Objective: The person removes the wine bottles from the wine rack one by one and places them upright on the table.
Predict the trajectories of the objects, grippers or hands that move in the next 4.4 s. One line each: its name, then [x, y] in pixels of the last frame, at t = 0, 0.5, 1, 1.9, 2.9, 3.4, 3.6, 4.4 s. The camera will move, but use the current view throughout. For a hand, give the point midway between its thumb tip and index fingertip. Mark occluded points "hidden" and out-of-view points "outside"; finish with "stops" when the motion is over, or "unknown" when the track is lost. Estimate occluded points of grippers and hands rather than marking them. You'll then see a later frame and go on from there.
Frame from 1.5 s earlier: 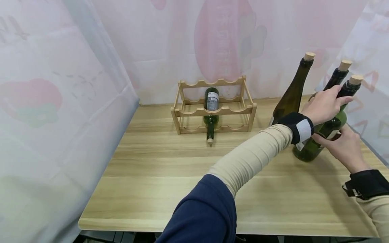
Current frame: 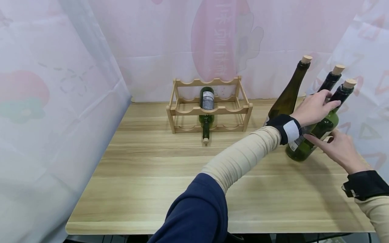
left hand: [330, 100] [311, 111] [282, 118] [245, 120] [227, 129] [206, 133] [200, 134] [199, 132]
right hand: [309, 136] [304, 150] [287, 150] [259, 139] [242, 112] [239, 110] stops

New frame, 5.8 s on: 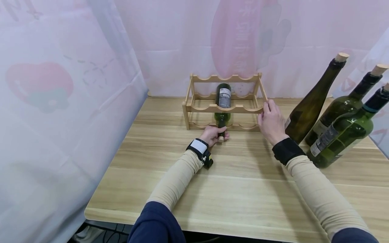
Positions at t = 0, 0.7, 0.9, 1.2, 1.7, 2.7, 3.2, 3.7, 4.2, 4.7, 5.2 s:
green wine bottle with cork: [223, 107] [223, 109] [223, 109] [224, 110] [224, 112] [226, 123] [226, 130] [227, 136] [228, 140] [228, 144] [228, 147]
left hand: [221, 129] [221, 130] [222, 131] [222, 132] [222, 135] [223, 148] [226, 157] [228, 166] [229, 174] [229, 180] [230, 185]
right hand: [257, 108] [257, 109] [257, 110] [250, 115] [227, 123] [223, 122] [224, 129] [224, 136] [225, 141] [224, 145] [226, 147]

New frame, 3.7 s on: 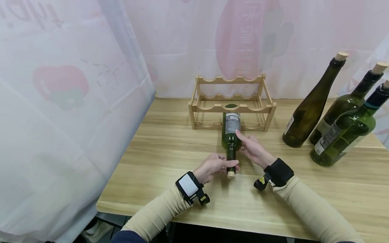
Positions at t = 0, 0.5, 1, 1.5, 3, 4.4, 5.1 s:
green wine bottle with cork: [231, 134] [232, 137] [232, 141] [232, 143] [232, 129] [238, 123] [242, 122]
left hand: [232, 163] [233, 170] [233, 176] [234, 180] [235, 168] [242, 163] [246, 162]
right hand: [228, 134] [229, 139] [228, 143] [230, 145] [230, 132] [236, 125] [240, 125]

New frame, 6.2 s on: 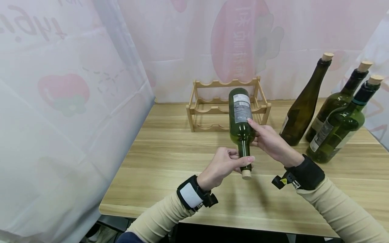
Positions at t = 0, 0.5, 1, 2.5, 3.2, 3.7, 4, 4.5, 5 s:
green wine bottle with cork: [241, 122] [242, 118] [243, 119] [246, 116] [252, 115] [260, 116] [263, 117] [267, 118] [267, 119]
left hand: [246, 159] [247, 154] [246, 156] [240, 141] [248, 146] [254, 146] [257, 146] [261, 145] [260, 138]
right hand: [239, 125] [248, 118] [237, 120] [241, 116] [248, 114] [255, 114] [259, 115] [263, 116] [262, 117]

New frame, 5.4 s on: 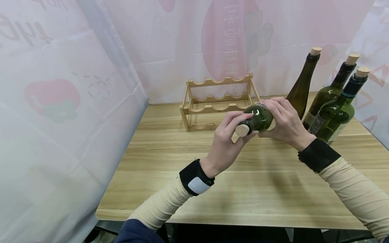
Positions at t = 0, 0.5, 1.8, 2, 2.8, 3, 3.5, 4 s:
green wine bottle with cork: [258, 118] [255, 118] [255, 118] [257, 117] [265, 118] [267, 118] [269, 118] [273, 118]
left hand: [249, 125] [241, 116] [242, 101] [244, 100] [252, 100] [254, 100] [257, 99] [261, 99]
right hand: [253, 116] [250, 119] [252, 123] [253, 122] [261, 123] [263, 124] [266, 123] [268, 123]

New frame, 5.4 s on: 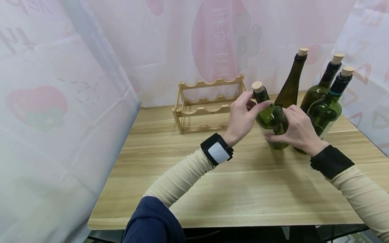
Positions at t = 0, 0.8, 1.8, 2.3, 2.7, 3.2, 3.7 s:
green wine bottle with cork: [271, 118] [276, 118] [282, 119] [285, 118] [289, 118] stops
left hand: [261, 100] [271, 98] [282, 95] [288, 93] [295, 93] [298, 91] [299, 89]
right hand: [266, 124] [271, 126] [276, 124] [278, 123] [283, 129] [286, 131] [286, 134]

